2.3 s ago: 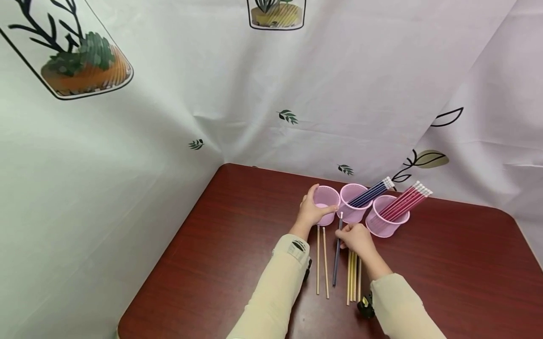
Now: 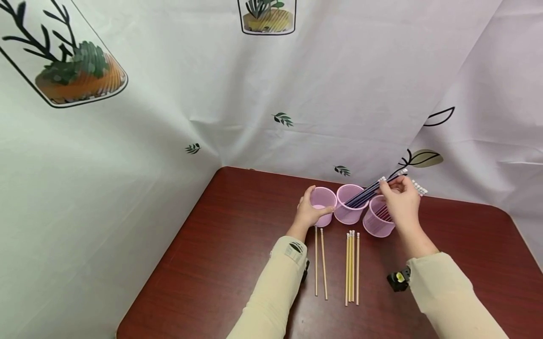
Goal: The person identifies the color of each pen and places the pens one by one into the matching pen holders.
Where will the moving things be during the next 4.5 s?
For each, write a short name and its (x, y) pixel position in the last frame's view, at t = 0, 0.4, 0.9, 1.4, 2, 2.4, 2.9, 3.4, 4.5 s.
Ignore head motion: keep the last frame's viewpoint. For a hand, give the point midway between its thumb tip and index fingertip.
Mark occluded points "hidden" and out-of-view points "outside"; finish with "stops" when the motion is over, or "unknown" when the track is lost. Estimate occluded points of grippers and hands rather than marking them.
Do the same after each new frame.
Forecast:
dark blue pencil: (378, 187) (375, 192) (370, 197) (371, 198) hidden hidden hidden hidden hidden
right hand: (385, 183) (384, 188) (376, 197) (378, 197) (397, 206) (393, 208) stops

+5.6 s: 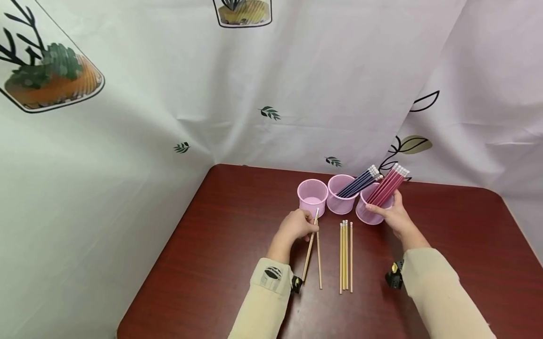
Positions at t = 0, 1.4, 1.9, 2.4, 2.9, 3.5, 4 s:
yellow pencil: (311, 246) (297, 176) (301, 190) (302, 195) (302, 197) (307, 201) (307, 201)
left hand: (311, 230) (288, 170) (294, 188) (297, 195) (298, 199) (298, 212) (312, 230)

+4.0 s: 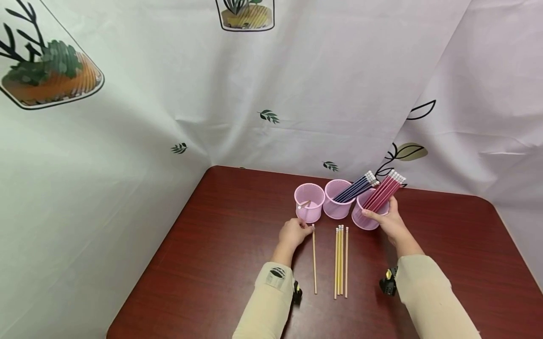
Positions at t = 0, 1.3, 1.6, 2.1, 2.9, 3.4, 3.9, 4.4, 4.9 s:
yellow pencil: (315, 259) (314, 258) (316, 258) (320, 249) (330, 234) (323, 201) (305, 181) (298, 191) (302, 199)
left hand: (308, 234) (310, 243) (313, 244) (318, 236) (328, 219) (320, 190) (297, 173) (290, 189) (295, 198)

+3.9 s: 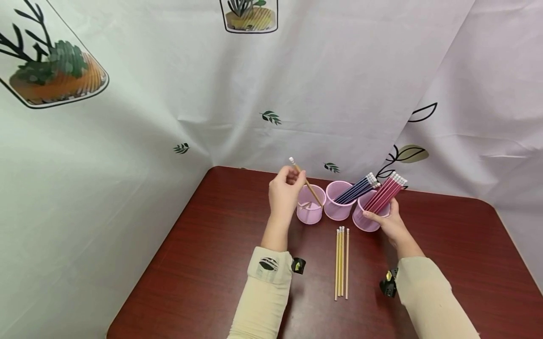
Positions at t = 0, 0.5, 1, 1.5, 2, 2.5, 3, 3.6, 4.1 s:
yellow pencil: (306, 182) (300, 192) (303, 200) stops
left hand: (299, 174) (292, 190) (296, 199) (298, 201) (289, 203) (314, 235) (332, 252) stops

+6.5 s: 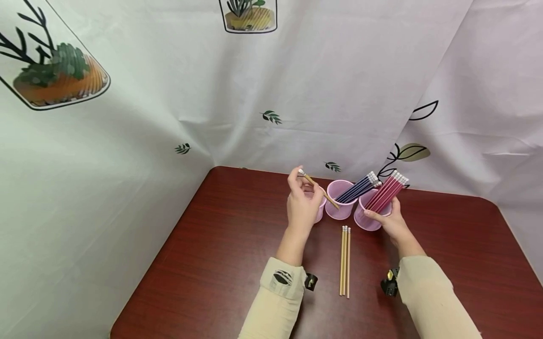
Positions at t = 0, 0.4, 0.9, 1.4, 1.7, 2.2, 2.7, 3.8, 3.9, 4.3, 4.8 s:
yellow pencil: (319, 189) (306, 184) (310, 192) (312, 198) (311, 200) (310, 202) (307, 200) (307, 204) stops
left hand: (306, 177) (293, 174) (301, 180) (307, 190) (307, 195) (301, 200) (298, 196) (300, 202) (302, 201) (312, 217) (334, 251)

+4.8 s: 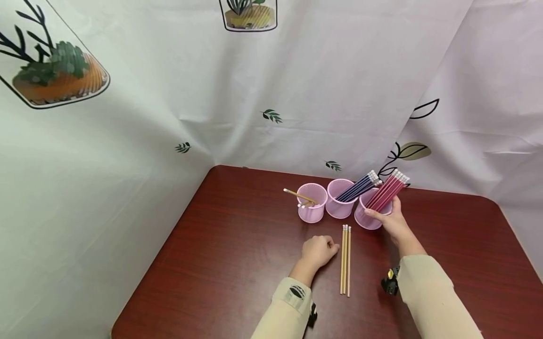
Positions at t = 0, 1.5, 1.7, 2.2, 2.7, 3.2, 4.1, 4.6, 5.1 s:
yellow pencil: (343, 259) (337, 258) (336, 256) (333, 248) (335, 233) (334, 222) (303, 198) (296, 196) (303, 201)
left hand: (334, 250) (335, 253) (334, 253) (332, 244) (335, 232) (333, 223) (301, 197) (295, 196) (303, 205)

